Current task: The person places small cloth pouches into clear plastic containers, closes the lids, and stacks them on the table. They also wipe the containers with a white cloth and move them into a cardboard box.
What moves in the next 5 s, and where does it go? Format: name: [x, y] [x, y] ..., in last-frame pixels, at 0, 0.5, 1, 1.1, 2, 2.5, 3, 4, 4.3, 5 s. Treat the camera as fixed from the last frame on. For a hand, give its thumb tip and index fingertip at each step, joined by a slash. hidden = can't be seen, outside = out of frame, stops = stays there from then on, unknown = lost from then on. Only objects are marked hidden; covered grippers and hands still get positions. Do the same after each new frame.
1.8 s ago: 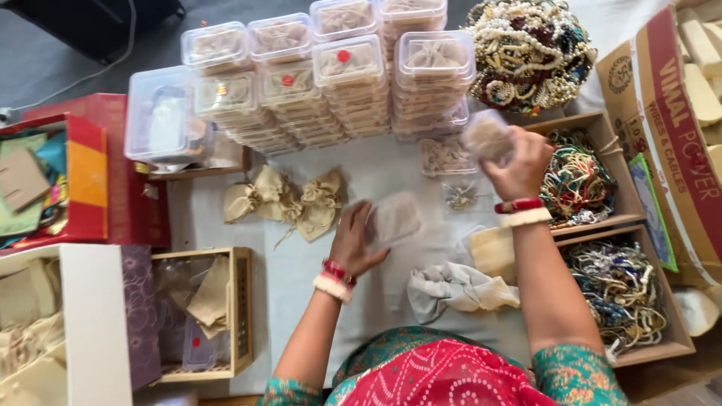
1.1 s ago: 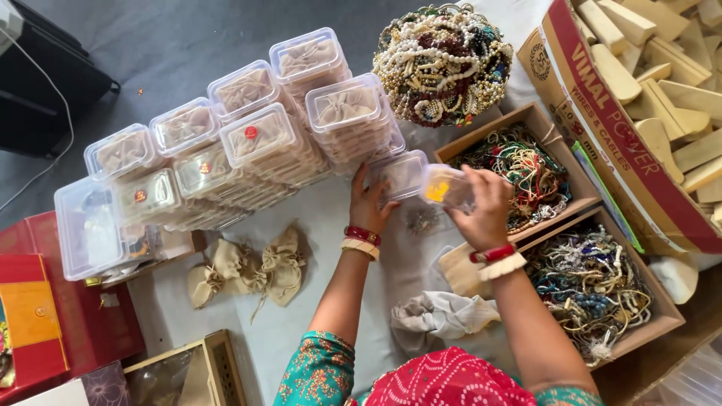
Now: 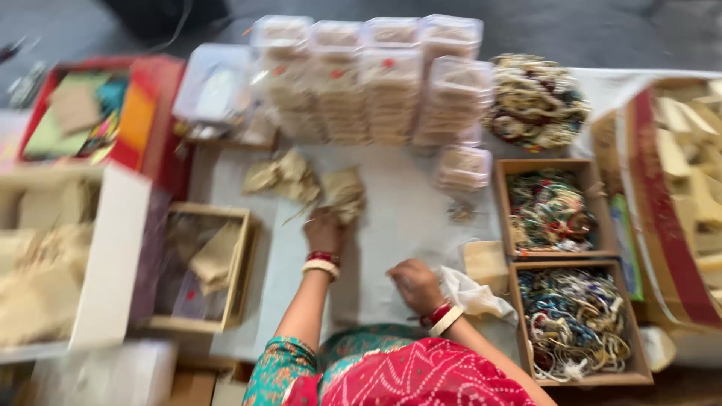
beige drawstring pouch: [327, 213] [360, 278] [392, 236] [395, 225] [383, 229] [376, 231] stops
clear hinged plastic container: hidden outside outside outside outside outside [99, 349] [320, 282] [330, 282] [334, 282]
white wiping cloth: [474, 295] [474, 295] [474, 295] [474, 295] [474, 295] [474, 295] [417, 302] [383, 290] stops
left hand: [342, 229]/[339, 222] [355, 279]/[351, 280] [317, 275]/[311, 270] [299, 282]/[293, 278] outside outside [140, 353]/[126, 358] [336, 320]/[313, 280] [337, 315]/[320, 282] [343, 316]/[322, 282]
right hand: [394, 279]/[391, 276] [380, 284]/[380, 259] [404, 238]/[411, 234] [416, 241]/[414, 231] unknown

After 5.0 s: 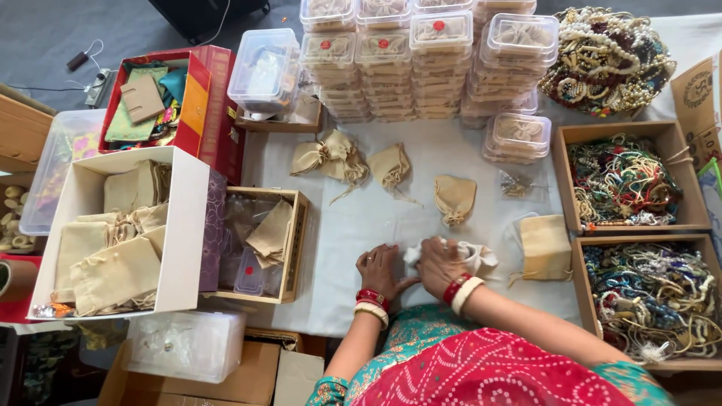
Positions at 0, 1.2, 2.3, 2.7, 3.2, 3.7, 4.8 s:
clear hinged plastic container: [408, 246] [403, 248] [416, 261] [404, 253] [409, 245] [410, 242] [413, 230]
white wiping cloth: [460, 257] [459, 243] [430, 235] [408, 242] [425, 221] [418, 211] [415, 246]
left hand: [417, 280]/[395, 247] [398, 268]/[387, 262] [396, 261]/[409, 273] [389, 254]/[415, 263] [382, 241]/[411, 251] [383, 244]/[403, 253] [413, 268]/[396, 232]
right hand: [417, 265]/[421, 261] [470, 225]/[456, 220] [431, 227]/[430, 219] [413, 267]/[414, 255] [425, 229]/[424, 217] [426, 218]/[426, 212] [427, 255]/[420, 249]

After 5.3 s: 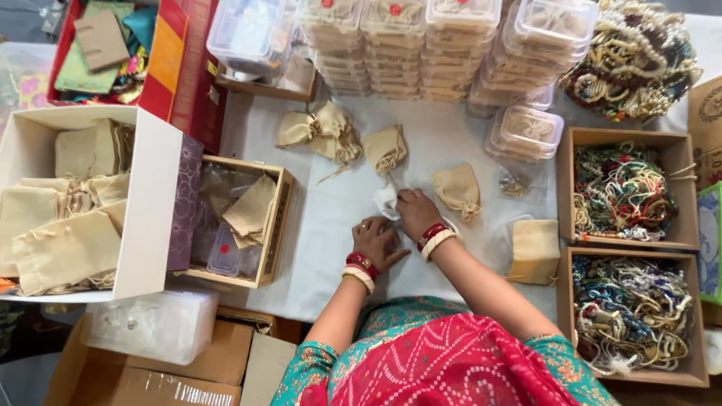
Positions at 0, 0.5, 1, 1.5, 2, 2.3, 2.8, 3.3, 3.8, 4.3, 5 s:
beige drawstring pouch: [384, 148] [384, 148] [384, 148] [384, 148] [384, 148] [384, 148] [386, 141] [389, 167] [428, 228] [420, 221] [419, 227]
clear hinged plastic container: [395, 212] [393, 214] [398, 219] [408, 223] [406, 216] [405, 215] [407, 207] [424, 206] stops
white wiping cloth: [388, 201] [391, 196] [398, 196] [413, 223] [505, 275] stops
left hand: [407, 253]/[394, 239] [408, 254]/[392, 232] [409, 254]/[390, 232] [407, 255]/[390, 234] [394, 245]/[387, 225] [402, 246]/[385, 221] [385, 180]/[374, 157] [356, 159]/[359, 159] [408, 209]/[410, 195] [402, 228]/[405, 216] [397, 212]/[402, 203]
right hand: [406, 212]/[398, 206] [412, 201]/[404, 193] [420, 197]/[412, 190] [436, 232]/[424, 231] [489, 241]/[489, 237] [467, 210]/[467, 205] [412, 248]/[400, 233] [413, 237]/[414, 216] [428, 212]/[425, 197] [429, 223]/[429, 213] [429, 222]/[425, 218]

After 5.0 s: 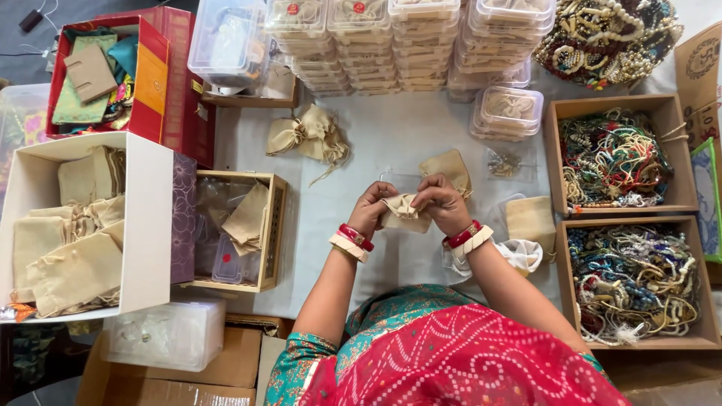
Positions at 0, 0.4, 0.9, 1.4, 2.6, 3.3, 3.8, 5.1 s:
beige drawstring pouch: [405, 212] [403, 207] [402, 213] [393, 221] [397, 219] [401, 220] [405, 222] [394, 222]
clear hinged plastic container: [403, 189] [403, 189] [403, 189] [397, 201] [399, 202] [403, 203] [398, 209] [386, 216]
left hand: [389, 203]/[393, 193] [400, 206]/[392, 191] [386, 200]/[388, 204] [379, 201]/[375, 189] [385, 221]/[387, 214] [386, 223]/[392, 213] [398, 227]/[395, 221] [390, 256]/[377, 212]
right hand: [422, 208]/[416, 205] [422, 209]/[414, 190] [416, 208]/[419, 202] [409, 222]/[409, 212] [414, 228]/[411, 221] [414, 222]/[412, 221] [434, 211]/[436, 210] [415, 249]/[408, 234]

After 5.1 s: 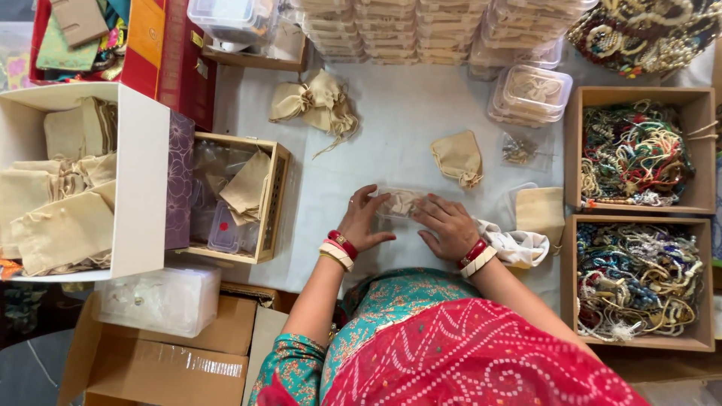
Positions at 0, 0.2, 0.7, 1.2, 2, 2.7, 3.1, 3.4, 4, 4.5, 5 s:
beige drawstring pouch: [402, 203] [400, 204] [400, 205] [400, 202] [420, 208] [438, 219] [428, 211] [421, 210] [425, 215] [522, 103] [535, 89]
clear hinged plastic container: [402, 203] [400, 204] [400, 205] [400, 202] [420, 208] [438, 219] [428, 211] [421, 210] [425, 216] [522, 103] [535, 91]
left hand: [394, 238]/[384, 191] [386, 225]/[387, 197] [384, 221]/[388, 199] [388, 221]/[386, 196] [425, 240]/[395, 187] [437, 245]/[423, 206] [423, 222]/[406, 193] [414, 219]/[401, 195] [417, 225]/[408, 215] [401, 210]/[381, 178] [394, 219]/[388, 197]
right hand: [421, 233]/[416, 217] [415, 232]/[414, 222] [410, 223]/[413, 217] [420, 224]/[412, 204] [442, 214]/[437, 190] [463, 195]/[453, 201] [468, 205]/[449, 198] [441, 221]/[441, 199] [444, 226]/[442, 211] [541, 119]/[541, 110] [542, 118]/[553, 97]

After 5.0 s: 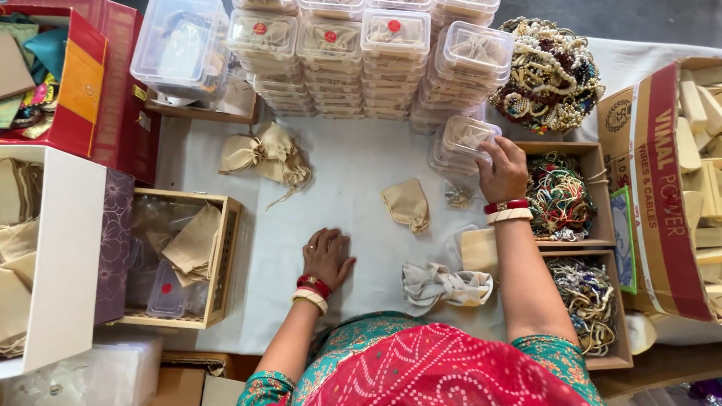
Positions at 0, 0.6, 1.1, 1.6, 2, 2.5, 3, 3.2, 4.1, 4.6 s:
clear lidded container with pouch and yellow sticker: [465, 151] [466, 146] [451, 145] [453, 147] [453, 147] [453, 147] hidden hidden hidden hidden
beige drawstring pouch: [470, 136] [471, 134] [452, 133] [458, 136] [453, 135] [458, 133] hidden hidden hidden hidden
clear hinged plastic container: [470, 138] [471, 135] [452, 134] [460, 137] [456, 136] [458, 134] hidden hidden hidden hidden
left hand: [352, 259]/[345, 238] [353, 256]/[346, 235] [352, 256]/[345, 236] [353, 258]/[346, 237] [354, 258]/[346, 237] [351, 258]/[344, 237] [265, 300]/[261, 301] [167, 397]/[163, 399] outside outside
right hand: [478, 160]/[486, 143] [475, 167]/[494, 140] [463, 165]/[479, 138] [461, 152]/[458, 137] [457, 153]/[454, 136] [411, 218]/[402, 205] [419, 260]/[414, 246] [425, 253]/[421, 243] [430, 240]/[429, 229] [351, 297]/[339, 285]

